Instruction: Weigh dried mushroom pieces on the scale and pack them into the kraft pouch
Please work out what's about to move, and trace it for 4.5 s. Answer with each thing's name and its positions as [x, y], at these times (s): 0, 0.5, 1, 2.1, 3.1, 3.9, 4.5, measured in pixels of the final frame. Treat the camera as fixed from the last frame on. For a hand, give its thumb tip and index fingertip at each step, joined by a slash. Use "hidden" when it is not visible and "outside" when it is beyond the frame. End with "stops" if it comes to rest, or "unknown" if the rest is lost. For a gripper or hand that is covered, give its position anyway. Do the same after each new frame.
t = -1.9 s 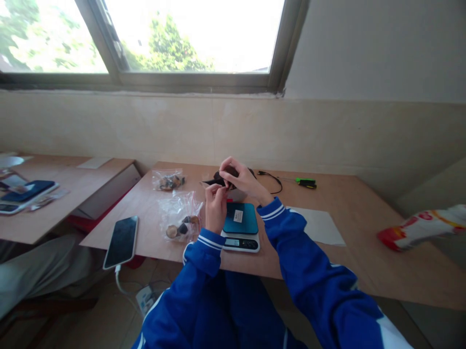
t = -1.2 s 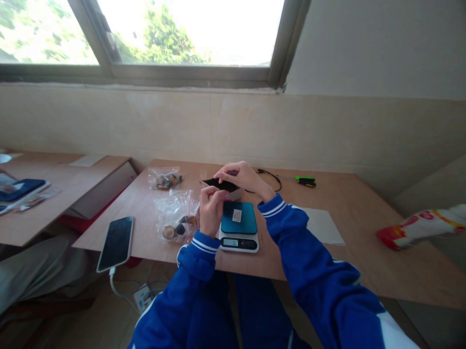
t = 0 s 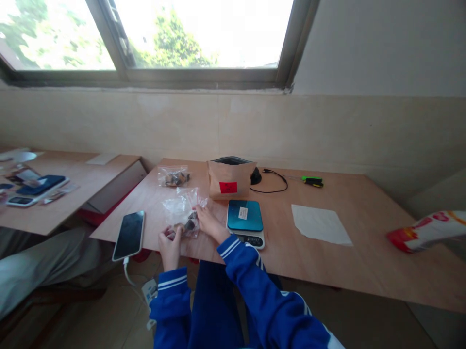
small clear zip bag: [183, 224] [183, 224] [195, 218] [222, 211] [242, 214] [184, 212] [195, 203]
handful of dried mushroom pieces: hidden hidden hidden hidden hidden [255, 222] [266, 224]
left hand: [180, 227]/[171, 228] [177, 228]/[170, 227] [193, 219]/[186, 212] [210, 218]/[207, 201] [229, 219]/[230, 223] [172, 217]/[161, 213] [197, 195]/[193, 186]
right hand: [198, 218]/[189, 213] [194, 223]/[192, 213] [211, 221]/[209, 214] [223, 214]/[214, 212] [236, 216]/[233, 218] [257, 215]/[252, 217] [267, 216]/[263, 218]

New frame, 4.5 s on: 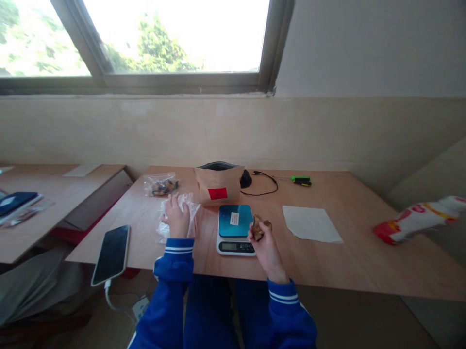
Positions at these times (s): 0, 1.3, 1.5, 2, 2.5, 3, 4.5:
kraft paper pouch with red label: [219, 184] [221, 196] [223, 197] [219, 195] [215, 191] [214, 192] [227, 185]
small clear zip bag: [160, 186] [160, 186] [160, 186] [160, 186] [160, 186] [157, 182] [270, 234]
handful of dried mushroom pieces: [257, 230] [225, 190] [225, 191] hidden hidden hidden hidden
left hand: [185, 204]/[181, 195] [219, 200]/[222, 198] [222, 201]/[224, 200] [220, 200]/[222, 197] [178, 176]/[177, 172] [166, 184]/[166, 178] [265, 233]/[268, 234]
right hand: [258, 222]/[254, 223] [227, 190]/[216, 189] [228, 190]/[219, 189] [221, 193]/[218, 193] [221, 192]/[222, 189] [222, 199]/[220, 199] [272, 246]/[259, 221]

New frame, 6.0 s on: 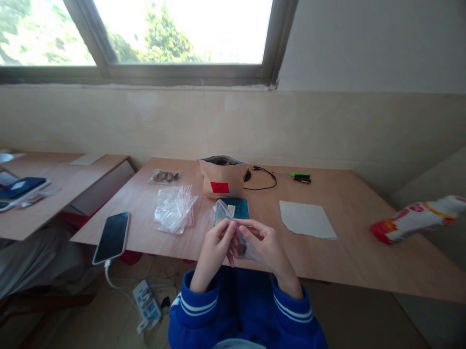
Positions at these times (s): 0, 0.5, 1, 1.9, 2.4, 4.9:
small clear zip bag: [234, 233] [235, 230] [234, 227] [236, 211] [232, 218] hidden
right hand: [240, 228]/[233, 222] [241, 229]/[234, 226] [239, 224]/[235, 223] [254, 197]/[254, 196] [249, 208]/[249, 208] [239, 184]/[234, 192]

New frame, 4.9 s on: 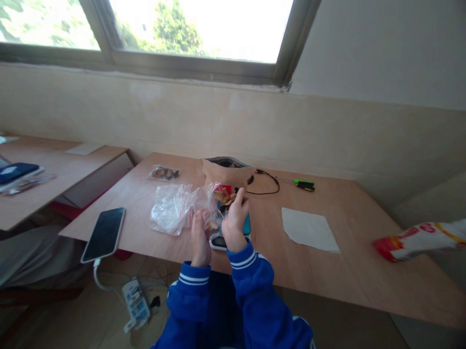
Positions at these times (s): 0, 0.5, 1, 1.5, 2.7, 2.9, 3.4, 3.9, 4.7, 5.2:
kraft paper pouch with red label: [228, 174] [228, 174] [228, 174] [228, 174] [218, 185] [218, 186] [217, 184] [223, 186] [224, 185] [220, 195]
small clear zip bag: hidden [210, 209] [198, 209] [179, 208] [178, 215] [178, 215] [178, 215] [178, 215] [178, 215] [184, 206]
handful of dried mushroom pieces: [225, 198] [235, 199] [250, 193] [260, 190] [229, 169] [225, 172] [226, 174] [221, 178] hidden hidden
right hand: [243, 188]/[236, 196] [249, 190]/[239, 190] [256, 190]/[255, 190] [266, 189]/[266, 187] [221, 161]/[224, 160] [215, 175]/[217, 171] [217, 179]/[219, 177] [223, 174]/[220, 176] [214, 168]/[216, 159] [227, 189]/[218, 189]

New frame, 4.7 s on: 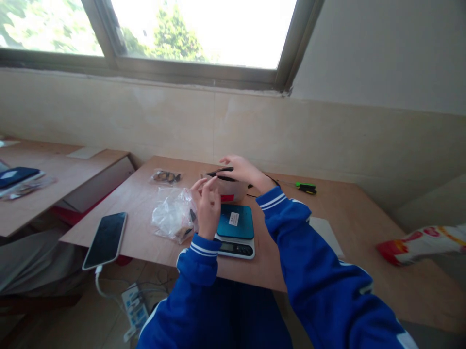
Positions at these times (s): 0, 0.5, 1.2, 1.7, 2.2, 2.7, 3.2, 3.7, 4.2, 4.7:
kraft paper pouch with red label: [228, 189] [227, 200] stops
small clear zip bag: [182, 220] [187, 210] [177, 204] [214, 191] [251, 200] [264, 214] [264, 222] [258, 214] [171, 197] [177, 206]
handful of dried mushroom pieces: hidden hidden hidden hidden hidden hidden hidden [253, 226] [272, 226] [280, 226]
left hand: [216, 190]/[216, 180] [191, 210]/[187, 211] [171, 205]/[167, 207] [214, 199]/[214, 197] [234, 216]/[233, 206] [247, 223]/[239, 213] [256, 224]/[255, 230] [240, 215]/[238, 222] [150, 196]/[147, 196] [185, 209]/[181, 200]
right hand: [218, 172]/[220, 163] [232, 194]/[224, 193] [222, 205]/[215, 205] [226, 211]/[221, 202] [256, 213]/[262, 203] [262, 223]/[266, 217] [259, 225]/[253, 217] [261, 222]/[257, 214] [274, 223]/[273, 215] [283, 224]/[280, 214]

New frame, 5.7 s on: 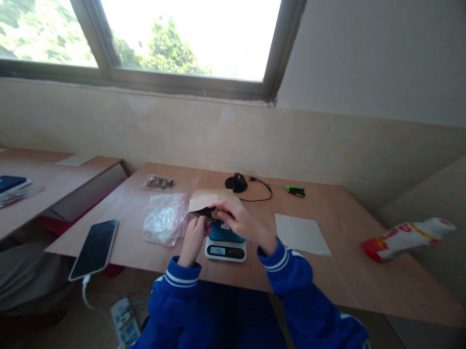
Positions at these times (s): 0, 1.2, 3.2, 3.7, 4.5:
kraft paper pouch with red label: [211, 204] [211, 193] [220, 187] stops
small clear zip bag: [159, 183] [159, 183] [189, 214] [243, 229] [236, 236]
left hand: [207, 215]/[207, 226] [205, 188]/[202, 198] [182, 200]/[179, 210] [231, 227]/[227, 226] [239, 232]/[241, 244]
right hand: [219, 213]/[207, 208] [215, 201]/[211, 194] [246, 227]/[238, 213] [247, 228]/[245, 231] [241, 239]/[235, 232]

